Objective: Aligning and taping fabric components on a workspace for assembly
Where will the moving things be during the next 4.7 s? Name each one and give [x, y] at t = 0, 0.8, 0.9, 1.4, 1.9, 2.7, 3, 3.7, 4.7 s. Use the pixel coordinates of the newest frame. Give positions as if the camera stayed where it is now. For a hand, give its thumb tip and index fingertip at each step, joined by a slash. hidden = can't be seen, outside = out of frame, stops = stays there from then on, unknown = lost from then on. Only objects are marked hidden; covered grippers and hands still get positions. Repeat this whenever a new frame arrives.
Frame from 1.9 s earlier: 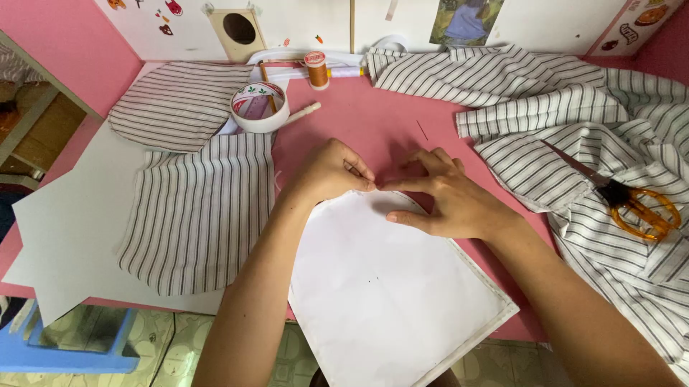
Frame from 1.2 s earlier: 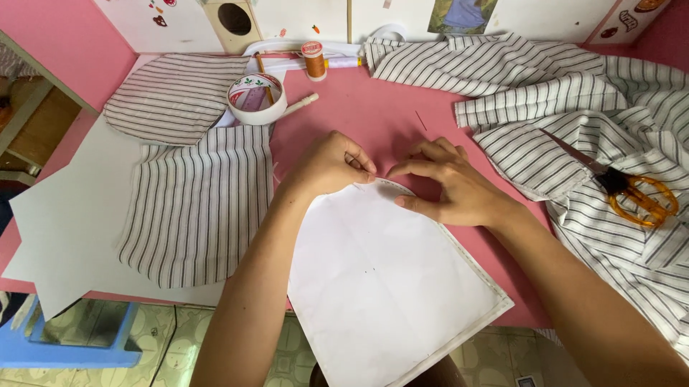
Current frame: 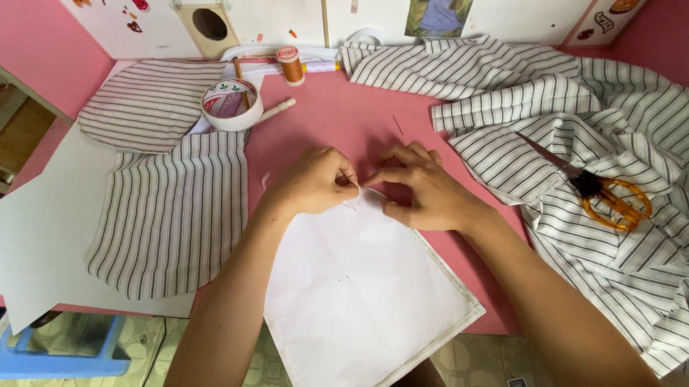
white tape backing strips: [266, 180] [266, 182] [265, 183] [247, 186] [250, 186] [256, 185] [254, 185] hidden hidden
left hand: [357, 192]/[354, 193] [361, 191]/[358, 189] [360, 192]/[357, 190] [343, 189]/[343, 184] [348, 201]/[349, 189] [353, 187]/[348, 182] [355, 190]/[353, 180] [344, 191]/[349, 179] [344, 193]/[345, 182]
right hand: [386, 210]/[370, 190] [384, 208]/[373, 191] [384, 208]/[371, 189] [374, 218]/[373, 191] [370, 219]/[363, 189] [387, 194]/[364, 177] [389, 195]/[367, 180] [366, 205]/[354, 185] [385, 168]/[381, 174]

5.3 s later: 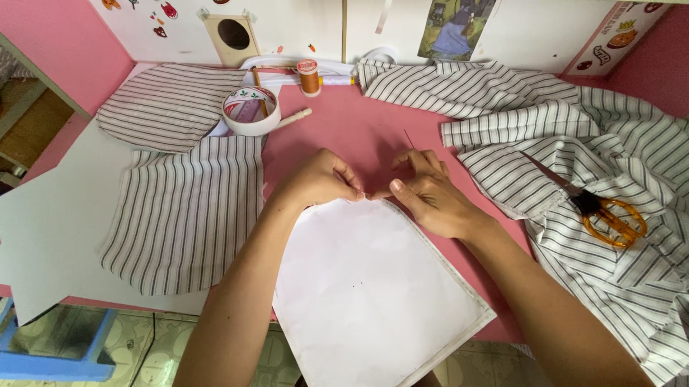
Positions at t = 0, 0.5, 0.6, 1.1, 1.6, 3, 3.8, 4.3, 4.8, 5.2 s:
white rounded fabric panel: [366, 291] [367, 291] [365, 291] [367, 294] [367, 295] [369, 302] [373, 305] [370, 303] [374, 307] [368, 299]
white tape backing strips: hidden [273, 189] [274, 189] hidden hidden [281, 200] [298, 190] [323, 185] [347, 180] [366, 193]
left hand: [359, 201]/[361, 189] [362, 193]/[367, 192] [362, 197]/[369, 197] [372, 203]/[370, 197] [366, 198]/[362, 196] [366, 202]/[367, 213] [391, 198]/[380, 212] [368, 208]/[362, 205] [340, 184]/[342, 183] [371, 216]/[369, 187]
right hand: [392, 187]/[410, 213] [393, 182]/[413, 206] [391, 182]/[415, 208] [392, 193]/[404, 210] [393, 194]/[398, 209] [398, 185]/[399, 211] [403, 182]/[402, 212] [406, 179]/[406, 215] [399, 186]/[398, 215] [388, 229]/[386, 191]

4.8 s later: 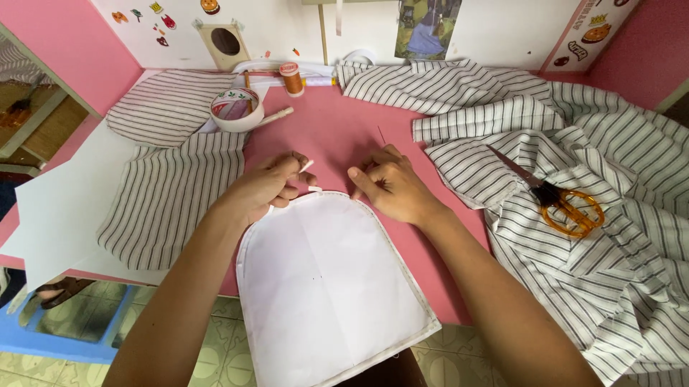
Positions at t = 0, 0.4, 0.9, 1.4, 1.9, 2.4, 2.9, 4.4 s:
white rounded fabric panel: [325, 283] [326, 278] [330, 281] [328, 284] [330, 285] [328, 283] [329, 284] [302, 286]
white tape backing strips: [306, 167] [330, 181] [316, 186] [315, 186] [315, 185] [315, 185] [315, 185] [215, 166]
left hand: [300, 170]/[302, 169] [333, 202]/[334, 176] [306, 189]/[307, 191] [304, 189]/[305, 191] [305, 189]/[305, 191] [303, 190]/[305, 191] [304, 190]/[305, 192] [213, 178]/[210, 173]
right hand: [351, 172]/[354, 200] [347, 214]/[345, 177] [345, 215]/[330, 197] [345, 216]/[327, 202] [346, 217]/[323, 193] [349, 218]/[328, 192] [346, 217]/[328, 192] [335, 242]/[332, 194]

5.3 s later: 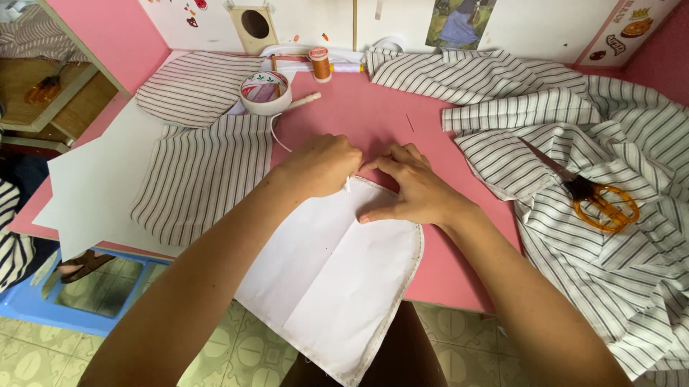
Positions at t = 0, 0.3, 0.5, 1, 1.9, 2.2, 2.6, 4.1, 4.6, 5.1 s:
white rounded fabric panel: [336, 267] [334, 269] [333, 269] [334, 271] [326, 261] [337, 256] [335, 254] [344, 252] [345, 252] [351, 246]
white tape backing strips: [282, 140] [283, 132] [291, 130] [296, 131] [295, 152] [287, 166] [277, 185] [279, 191] stops
left hand: [339, 167]/[342, 173] [343, 168]/[343, 173] [342, 170]/[341, 174] [341, 175]/[349, 175] [303, 159]/[307, 150] [282, 175]/[290, 163] [284, 189]/[292, 183] [288, 190]/[293, 188] stops
right hand: [363, 228]/[361, 176] [364, 227]/[363, 178] [365, 227]/[362, 178] [368, 225]/[370, 179] [364, 225]/[362, 199] [360, 213]/[388, 209] [358, 221]/[360, 176] [387, 215]/[393, 184] [398, 169]/[391, 175] [388, 166]/[383, 143]

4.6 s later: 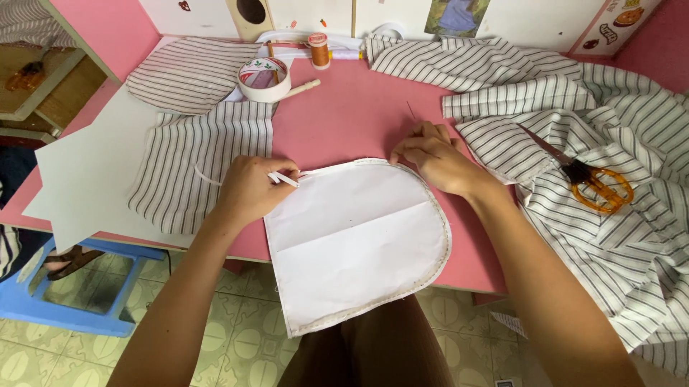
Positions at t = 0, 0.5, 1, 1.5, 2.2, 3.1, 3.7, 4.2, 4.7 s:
white rounded fabric panel: [351, 239] [358, 232] [353, 233] [362, 232] [366, 231] [414, 209] [414, 205] [413, 204] [417, 196]
white tape backing strips: [283, 178] [284, 178] [235, 149] [177, 130] [256, 166] [280, 176] [311, 224] [319, 220] [331, 217]
left hand: [294, 179]/[298, 176] [295, 176]/[298, 176] [237, 150]/[240, 140] [148, 100]/[153, 99] [265, 178]/[272, 181] [299, 176]/[281, 206] [302, 228]/[287, 240] [302, 221]/[291, 223] [310, 233]/[310, 223]
right hand: [403, 155]/[395, 162] [394, 152]/[389, 128] [364, 203]/[361, 185] [368, 195]/[378, 185] [376, 193]/[380, 174] [369, 207]/[369, 179] [371, 208]/[367, 175] [370, 209]/[365, 181] [336, 266]/[335, 235]

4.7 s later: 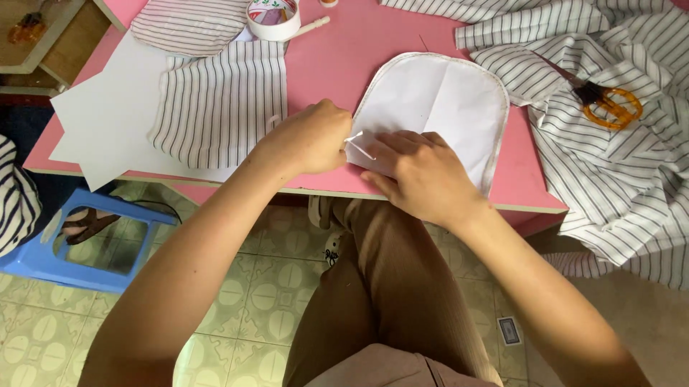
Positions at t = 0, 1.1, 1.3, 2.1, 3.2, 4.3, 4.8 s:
white rounded fabric panel: [433, 127] [413, 117] stops
white tape backing strips: [355, 141] [310, 11] outside outside hidden hidden hidden
left hand: [337, 156]/[336, 146] [349, 21]/[335, 32] outside outside [484, 169]/[478, 176] [495, 169]/[499, 157] [485, 171]/[492, 159]
right hand: [367, 179]/[364, 151] [437, 96]/[428, 92] [513, 48]/[510, 57] [501, 69]/[510, 85] [519, 174]/[501, 155] [502, 198]/[504, 174] [503, 197]/[504, 175]

